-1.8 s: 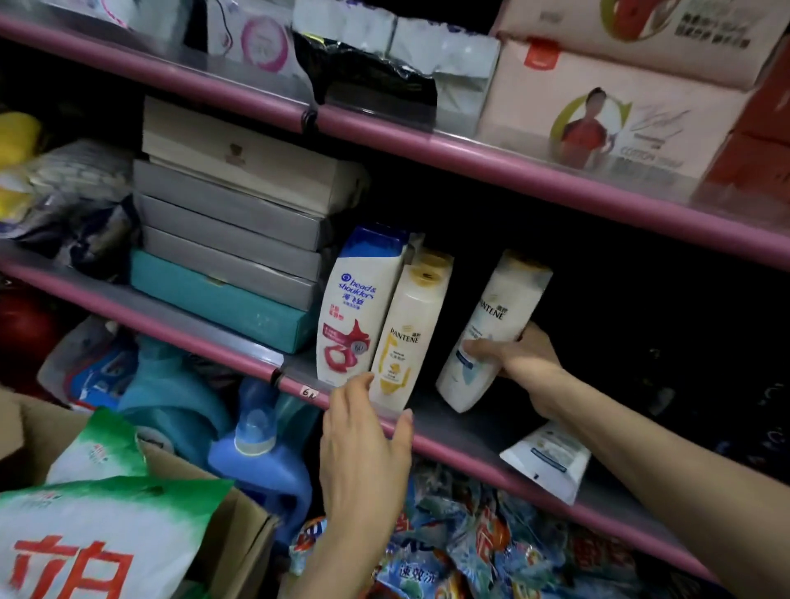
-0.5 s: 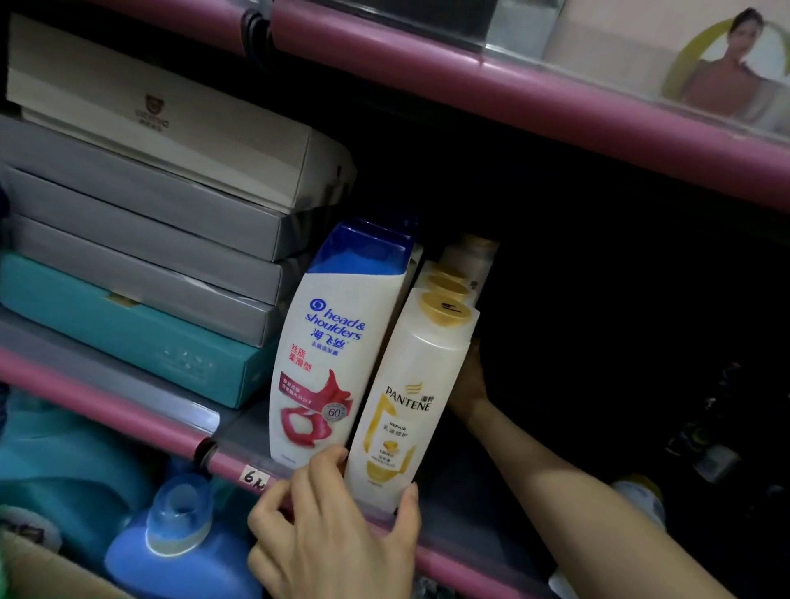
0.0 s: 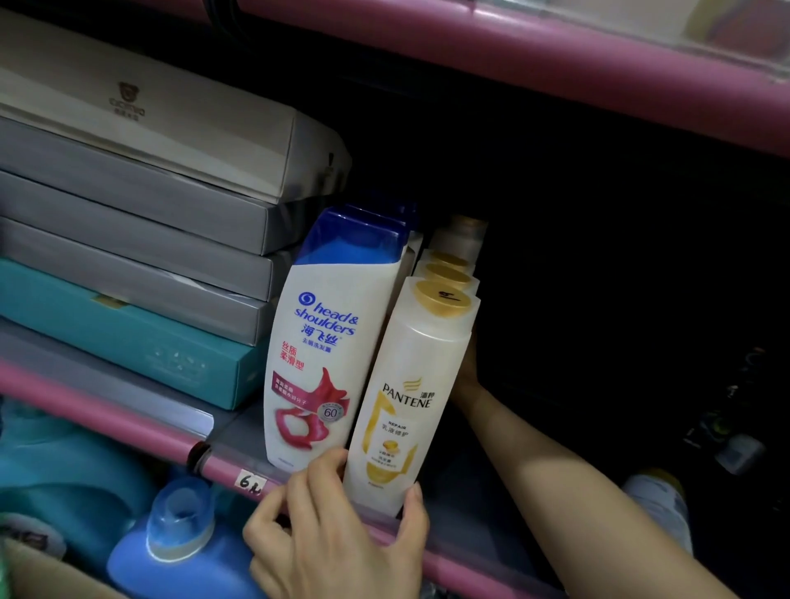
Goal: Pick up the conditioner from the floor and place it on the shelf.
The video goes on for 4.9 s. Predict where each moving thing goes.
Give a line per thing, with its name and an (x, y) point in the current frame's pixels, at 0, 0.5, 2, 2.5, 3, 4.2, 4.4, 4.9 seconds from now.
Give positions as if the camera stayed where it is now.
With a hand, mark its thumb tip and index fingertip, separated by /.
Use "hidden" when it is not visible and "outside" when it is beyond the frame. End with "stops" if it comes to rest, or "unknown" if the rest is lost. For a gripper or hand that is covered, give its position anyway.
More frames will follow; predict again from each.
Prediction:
white Pantene conditioner tube: (654, 513) (654, 513) (630, 471) (785, 516) (621, 423) (457, 274) stops

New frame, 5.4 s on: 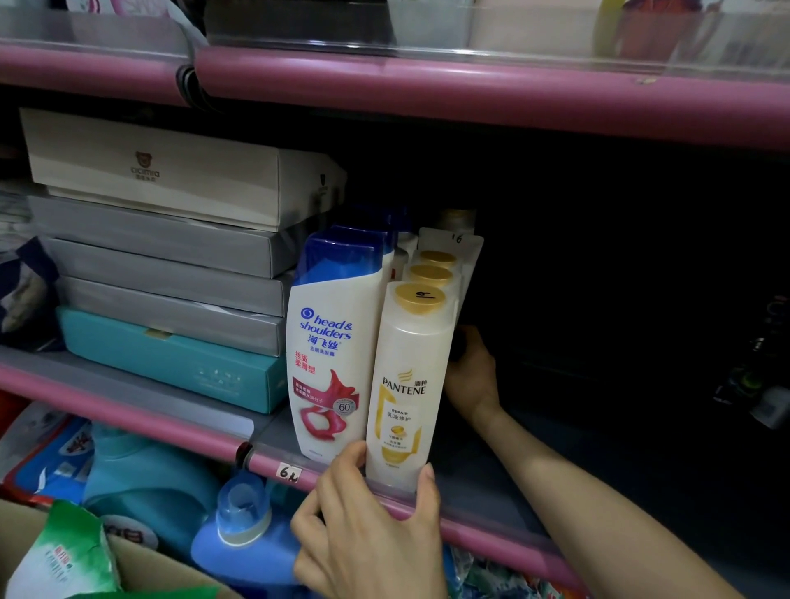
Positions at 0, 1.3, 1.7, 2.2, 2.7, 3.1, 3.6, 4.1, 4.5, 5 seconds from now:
white Pantene conditioner tube: (458, 259) hidden hidden hidden (458, 292) stops
white Pantene bottle with teal label: hidden hidden hidden outside outside (744, 564) (752, 508) stops
left hand: (443, 477)/(379, 451) outside outside outside outside outside outside outside outside outside
right hand: (424, 350)/(444, 329) outside outside outside outside outside outside outside outside outside

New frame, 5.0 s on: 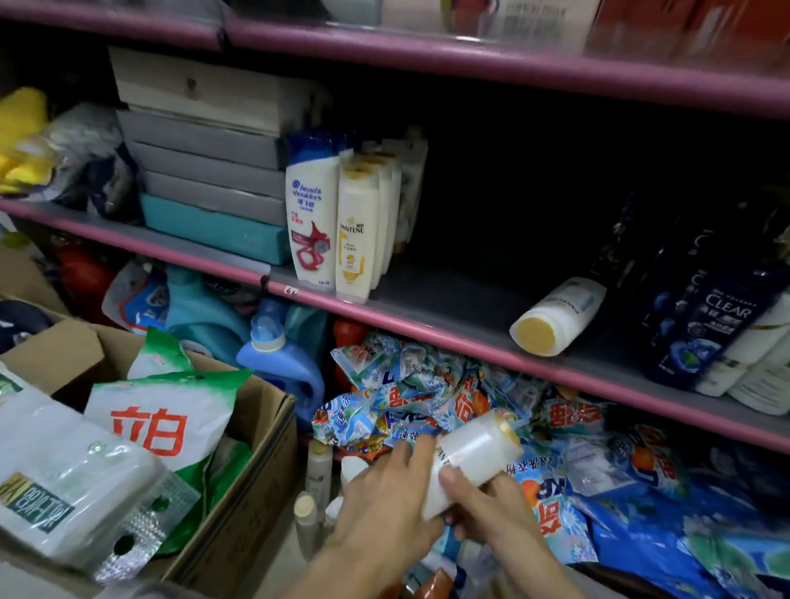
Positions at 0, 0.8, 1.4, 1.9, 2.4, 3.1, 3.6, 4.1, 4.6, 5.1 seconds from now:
white Pantene bottle with yellow label: (459, 467) (435, 231) (417, 210) (419, 204) (416, 188) (401, 180) (401, 176) (399, 169) (403, 171) (405, 175)
left hand: (445, 505)/(435, 438) (371, 285)/(326, 263) (376, 282)/(333, 265) (374, 280)/(334, 265) (373, 280)/(333, 261) (372, 278)/(331, 257) (372, 276)/(331, 259) (373, 278)/(332, 262) stops
right hand: (434, 464)/(437, 473) (424, 229)/(446, 218) (394, 245)/(407, 236) (398, 251)/(415, 235) (395, 236)/(405, 224) (368, 153)/(369, 150) (363, 152)/(371, 154) (366, 150)/(369, 153) (372, 151)/(377, 161) (381, 158)/(387, 165)

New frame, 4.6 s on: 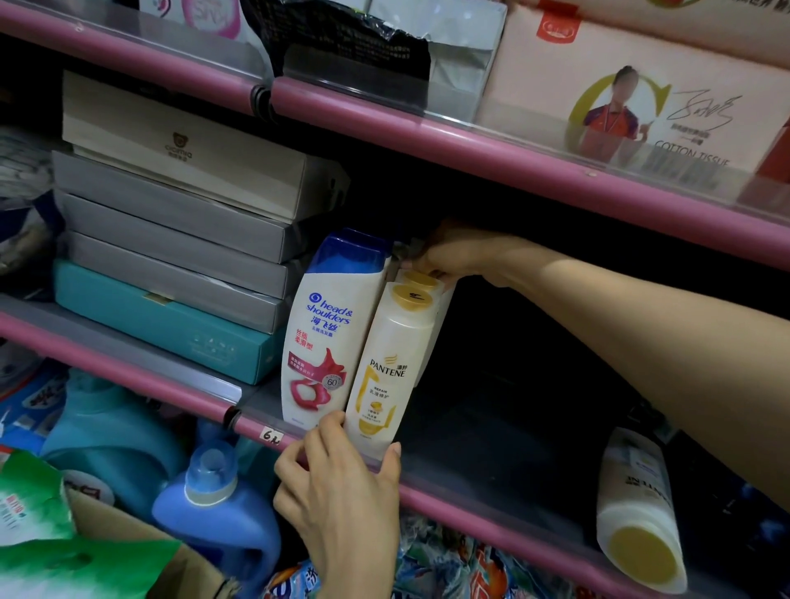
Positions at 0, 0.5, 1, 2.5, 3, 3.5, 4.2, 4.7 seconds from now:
white Pantene conditioner tube: hidden hidden hidden (436, 256) (437, 274) stops
white Pantene bottle with yellow label: (444, 290) (442, 292) (433, 317) stops
white Pantene bottle with teal label: (638, 506) (638, 506) (638, 506) (638, 506) (638, 506) (638, 506) (614, 433) (520, 382)
left hand: (400, 439)/(343, 408) (399, 440)/(343, 411) (402, 438)/(343, 408) (400, 434)/(341, 401) (401, 435)/(343, 407) (396, 440)/(339, 409) (657, 538)/(578, 426) (519, 466)/(462, 401)
right hand: (408, 261)/(408, 270) (415, 269)/(415, 274) (438, 271)/(429, 259) (461, 264)/(457, 261) (454, 265)/(460, 257) (592, 376)/(541, 353) (592, 467)/(584, 406) (491, 385)/(517, 353)

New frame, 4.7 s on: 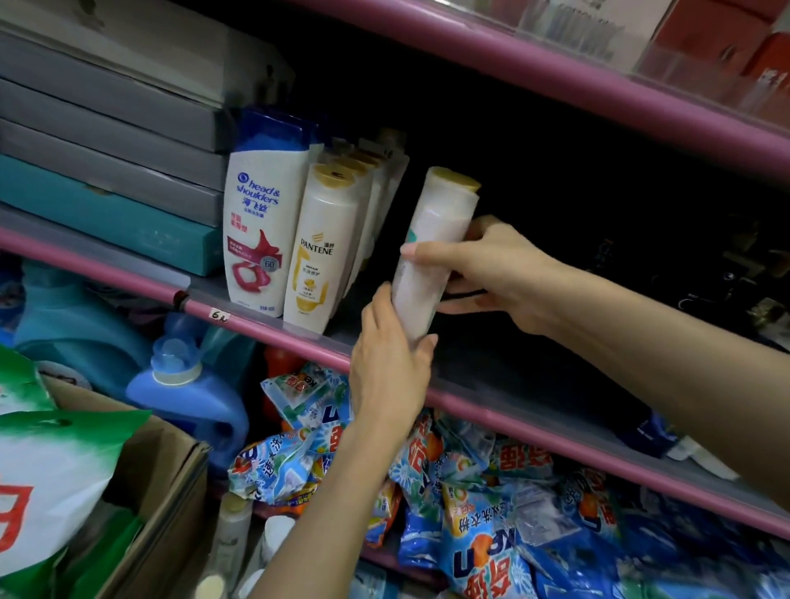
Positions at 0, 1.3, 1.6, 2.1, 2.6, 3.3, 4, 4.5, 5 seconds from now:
white Pantene bottle with teal label: (431, 253) (429, 210) (430, 210) (428, 207) (398, 225) stops
left hand: (434, 331)/(389, 280) (425, 277)/(388, 250) (426, 276)/(388, 256) (429, 279)/(390, 258) (409, 450)/(422, 441) outside outside outside outside/(403, 593)
right hand: (402, 254)/(438, 235) (411, 197)/(430, 176) (417, 194)/(437, 177) (415, 229)/(441, 203) (429, 422)/(423, 392) outside (437, 598)/outside outside outside

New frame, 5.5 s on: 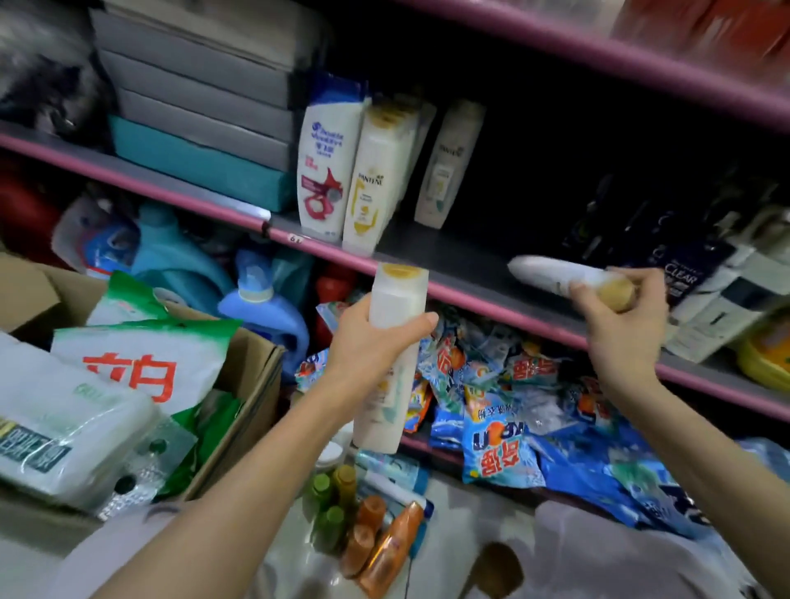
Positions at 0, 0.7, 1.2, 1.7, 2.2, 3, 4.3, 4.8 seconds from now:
white Pantene bottle with teal label: (390, 358) (393, 350) (418, 314) (440, 187) (426, 194) stops
white Pantene bottle with teal label: (570, 280) (540, 273) (540, 273) (540, 273) (540, 273) (540, 273) (523, 223) (522, 220)
left hand: (437, 318)/(416, 316) (451, 320)/(436, 310) (472, 292)/(458, 269) (438, 250)/(406, 224) (429, 249)/(396, 239) (420, 249)/(384, 237) (518, 267)/(494, 226) (512, 265)/(490, 240)
right hand: (584, 279)/(613, 282) (415, 255)/(409, 283) (416, 246)/(420, 252) (442, 127)/(451, 130) (424, 137)/(430, 146) (412, 135)/(425, 135) (528, 191)/(548, 160) (526, 201)/(542, 172)

